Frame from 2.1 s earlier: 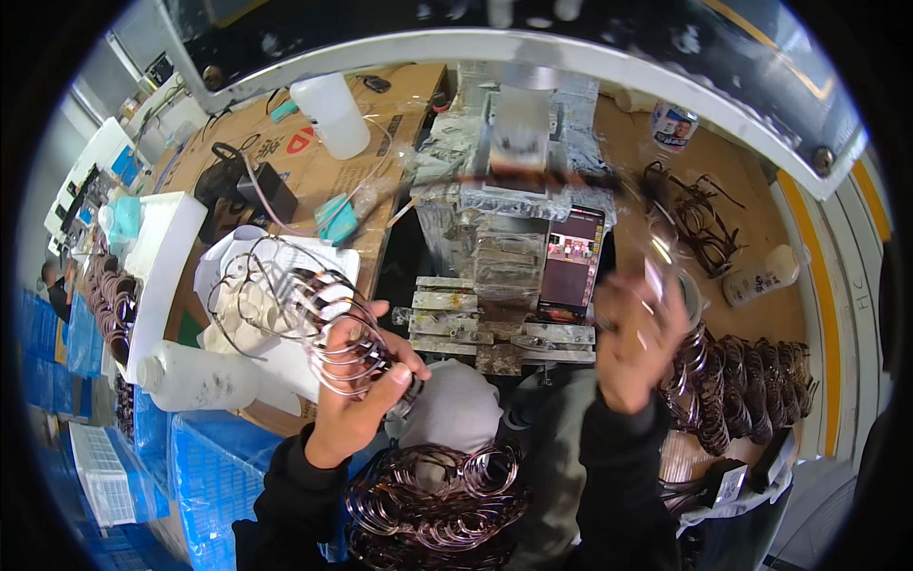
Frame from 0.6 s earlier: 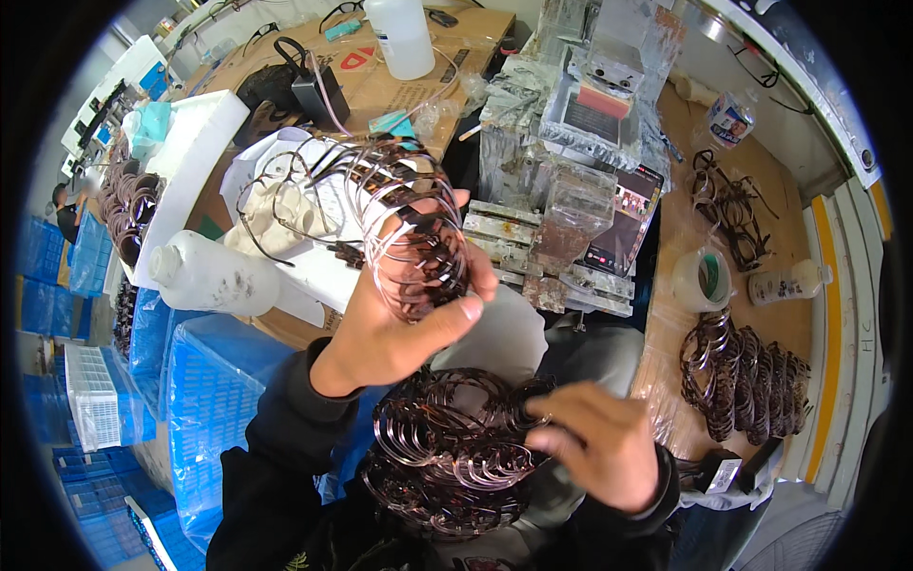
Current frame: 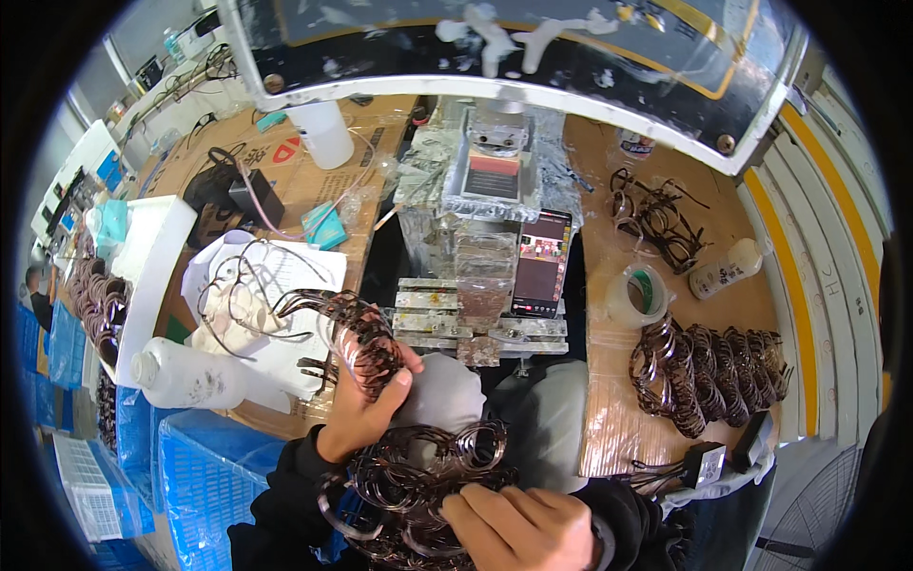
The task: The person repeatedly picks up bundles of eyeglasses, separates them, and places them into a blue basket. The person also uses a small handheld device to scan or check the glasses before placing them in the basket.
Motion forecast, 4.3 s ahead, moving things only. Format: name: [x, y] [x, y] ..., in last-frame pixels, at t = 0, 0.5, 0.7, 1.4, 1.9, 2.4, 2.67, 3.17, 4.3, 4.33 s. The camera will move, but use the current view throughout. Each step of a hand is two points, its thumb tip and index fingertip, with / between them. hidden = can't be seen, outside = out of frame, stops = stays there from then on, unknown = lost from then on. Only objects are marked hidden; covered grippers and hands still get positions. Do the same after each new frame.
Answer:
bundle of tortoiseshell eyeglass frames: [359, 343] [352, 344] [351, 350] [336, 319] [326, 314] [346, 325] [347, 334] [341, 338] [197, 510] [210, 518]
tortoiseshell eyeglass frame: [392, 517] [562, 228] [529, 217] [437, 353] hidden hidden hidden hidden hidden hidden
tortoiseshell eyeglass frame: hidden hidden hidden hidden hidden [599, 416] [536, 220] [543, 276] hidden hidden
left hand: [408, 376]/[396, 339] [397, 365]/[364, 310] [392, 370]/[354, 309] [257, 314]/[380, 264] [383, 331]/[352, 269] [396, 343]/[361, 294] [398, 359]/[364, 302] [313, 318]/[358, 288] [209, 501]/[194, 486] [221, 512]/[209, 501]
right hand: [497, 528]/[487, 514] [580, 256]/[571, 240] [547, 240]/[548, 237] [498, 350]/[481, 313] [481, 480]/[483, 453] [614, 358]/[601, 348] [559, 240]/[549, 241] [563, 285]/[557, 273] [509, 466]/[518, 436] [513, 463]/[522, 434]

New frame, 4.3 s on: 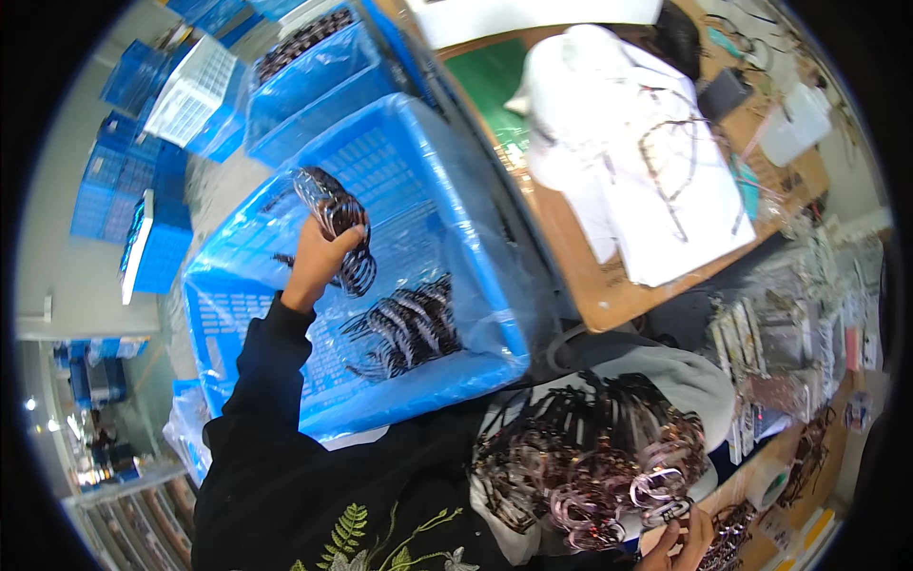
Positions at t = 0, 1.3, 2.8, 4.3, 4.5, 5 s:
bundle of tortoiseshell eyeglass frames: [337, 223] [379, 365] hidden hidden hidden hidden
tortoiseshell eyeglass frame: [663, 497] [702, 555] [799, 397] [723, 242] [727, 253] [823, 336]
tortoiseshell eyeglass frame: hidden hidden hidden [814, 409] [810, 399] [738, 503]
left hand: [361, 231]/[355, 206] [412, 340]/[412, 287] [497, 373]/[501, 350] [724, 270]/[735, 219] [734, 278]/[736, 236] [848, 376]/[799, 331]
right hand: [687, 505]/[701, 491] outside [803, 414]/[807, 400] [809, 432]/[808, 423] [805, 418]/[807, 407] [785, 461]/[789, 454]

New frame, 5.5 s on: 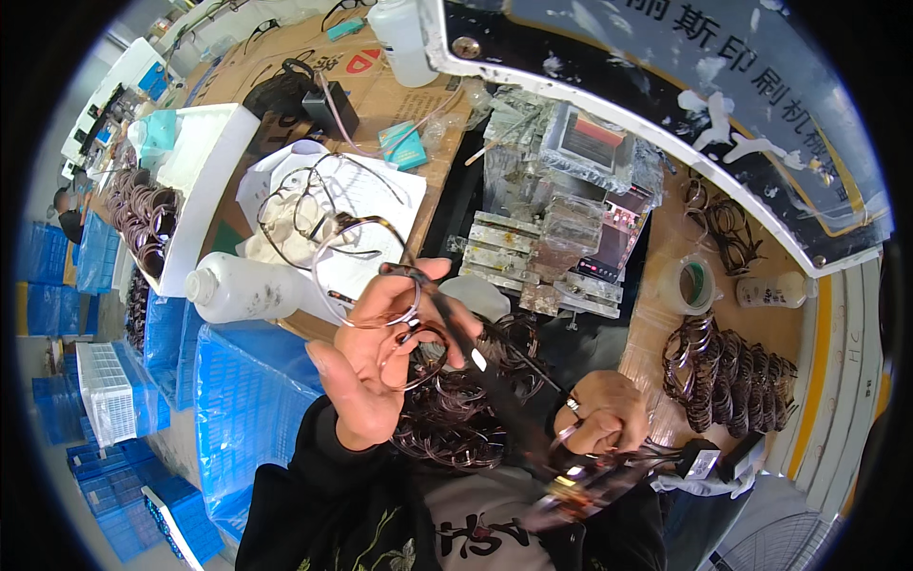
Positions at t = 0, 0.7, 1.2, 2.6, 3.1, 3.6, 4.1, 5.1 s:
bundle of tortoiseshell eyeglass frames: hidden [325, 307] [312, 317] [314, 293] [317, 303] [367, 299] [320, 288] [319, 299]
tortoiseshell eyeglass frame: hidden [499, 384] [617, 210] hidden hidden hidden hidden hidden
tortoiseshell eyeglass frame: hidden hidden hidden [510, 369] [622, 226] [616, 344] hidden hidden
tortoiseshell eyeglass frame: hidden hidden hidden hidden hidden hidden [474, 346] [615, 225]
left hand: [287, 364]/[432, 266] [345, 322]/[340, 250] [311, 324]/[319, 266] [340, 306]/[323, 243] [335, 324]/[321, 252] [270, 322]/[400, 256] [399, 317]/[362, 247] [255, 324]/[325, 240]
right hand: [583, 396]/[585, 395] [557, 371]/[558, 359] [636, 222]/[631, 208] [580, 328]/[584, 320] [635, 225]/[635, 219] [615, 302]/[622, 297] [522, 345]/[518, 329] [633, 237]/[636, 225]

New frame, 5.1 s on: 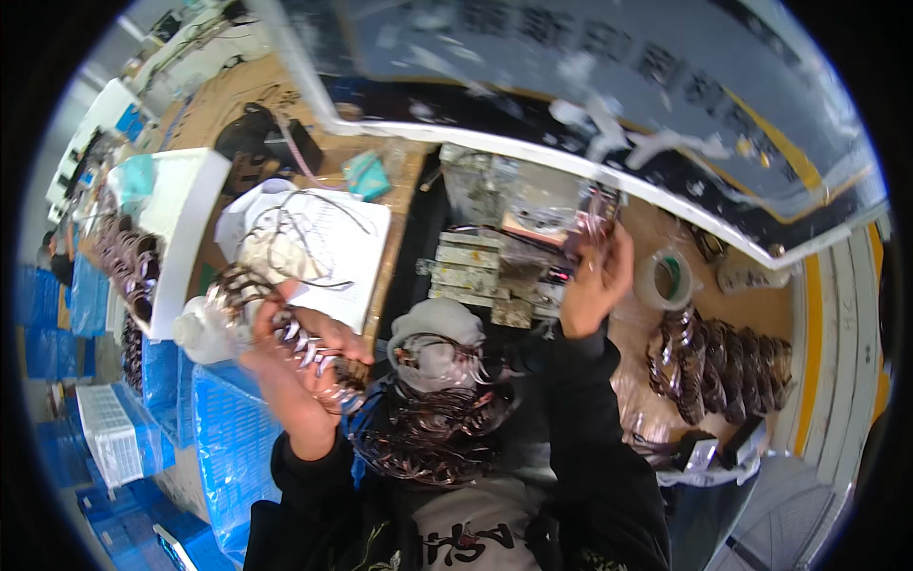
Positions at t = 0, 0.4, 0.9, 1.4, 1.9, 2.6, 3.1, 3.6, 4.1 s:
bundle of tortoiseshell eyeglass frames: [288, 337] [329, 321] [301, 332] [288, 342] [297, 340] [329, 349] [274, 346] [275, 356] [289, 354]
tortoiseshell eyeglass frame: [578, 231] [428, 379] hidden hidden hidden hidden hidden hidden hidden
tortoiseshell eyeglass frame: hidden hidden [449, 362] [585, 234] [589, 231] [399, 375] hidden hidden hidden
tortoiseshell eyeglass frame: hidden hidden hidden hidden hidden hidden [462, 363] [631, 271] [582, 223]
left hand: [233, 365]/[290, 281] [318, 389]/[366, 278] [381, 371]/[323, 285] [352, 369]/[291, 294] [311, 345]/[305, 290] [436, 425]/[361, 294] [295, 349]/[285, 289] [286, 359]/[275, 302] [279, 357]/[294, 303]
right hand: [597, 241]/[599, 228] [479, 360]/[475, 350] [498, 349]/[502, 337] [606, 240]/[600, 234] [591, 252]/[594, 234] [465, 380]/[439, 356] [503, 351]/[507, 336] [619, 271]/[614, 258] [592, 229]/[590, 219]

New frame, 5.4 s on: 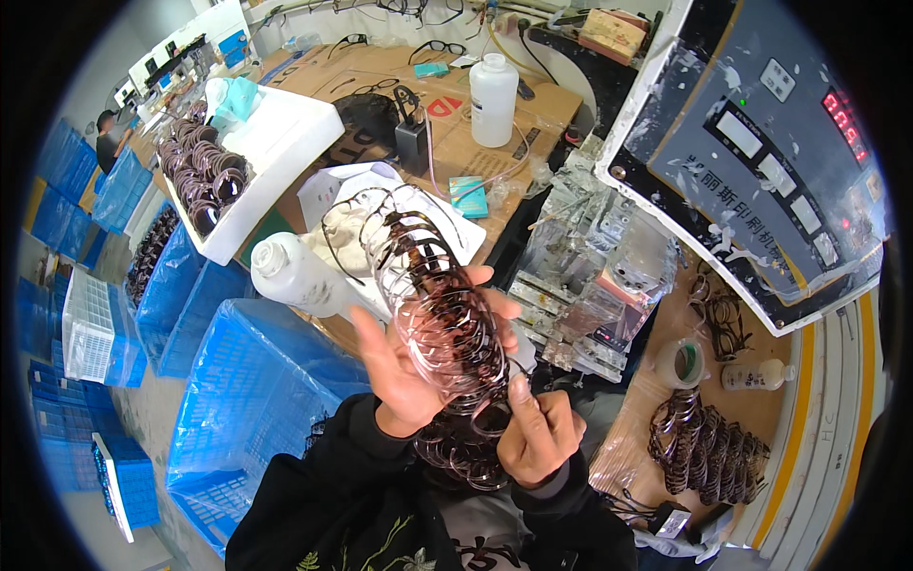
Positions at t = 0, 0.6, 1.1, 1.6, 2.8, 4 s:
bundle of tortoiseshell eyeglass frames: [439, 311] [234, 382] [284, 487] [319, 490] hidden hidden
tortoiseshell eyeglass frame: hidden hidden hidden hidden [560, 383] [634, 287]
left hand: [347, 309]/[479, 274] [269, 412]/[247, 351] [290, 474]/[281, 483] [326, 485]/[327, 485] [281, 425]/[278, 408] [484, 418]/[484, 373]
right hand: [526, 409]/[507, 382] [592, 410]/[596, 385] [610, 406]/[612, 395] [603, 404]/[609, 392] [611, 378]/[604, 375] [652, 304]/[638, 298]

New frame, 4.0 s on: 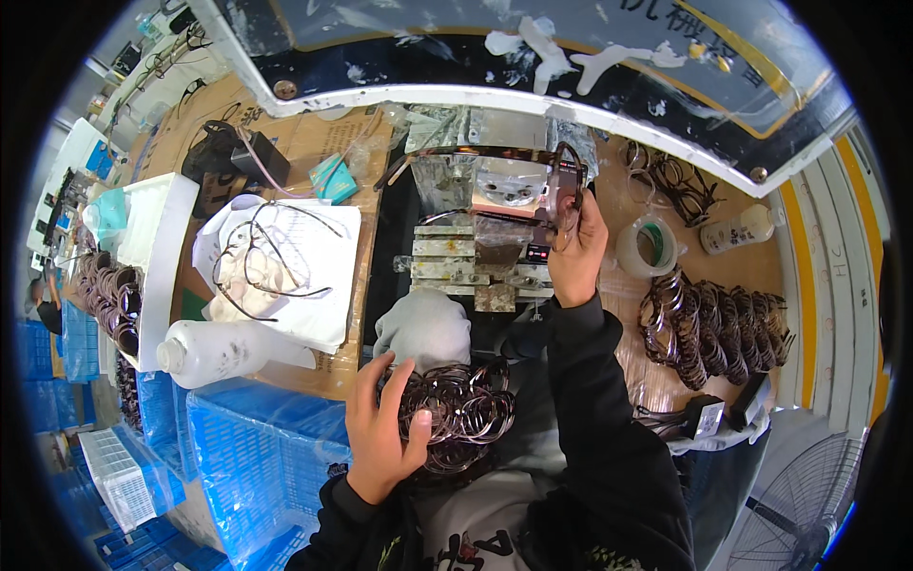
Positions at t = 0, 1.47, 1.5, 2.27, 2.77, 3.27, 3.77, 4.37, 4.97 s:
tortoiseshell eyeglass frame: [545, 188] [268, 381] [270, 377] hidden hidden hidden hidden hidden hidden
tortoiseshell eyeglass frame: hidden hidden hidden hidden [617, 188] [565, 165] hidden hidden hidden
tortoiseshell eyeglass frame: hidden hidden hidden hidden hidden hidden hidden [617, 405] [565, 166]
left hand: [428, 412]/[407, 364] [258, 394]/[273, 339] [259, 395]/[277, 337] [352, 367]/[329, 301] [285, 351]/[273, 305] [275, 355]/[287, 307] [381, 370]/[346, 304] [293, 343]/[280, 301] [292, 368]/[299, 304]
right hand: [573, 199]/[555, 199] [571, 195]/[562, 195] [571, 196]/[562, 195] [487, 440]/[491, 412] [607, 218]/[604, 214] [568, 201]/[564, 190] [476, 410]/[474, 377] [620, 342]/[623, 319] [570, 201]/[565, 190]

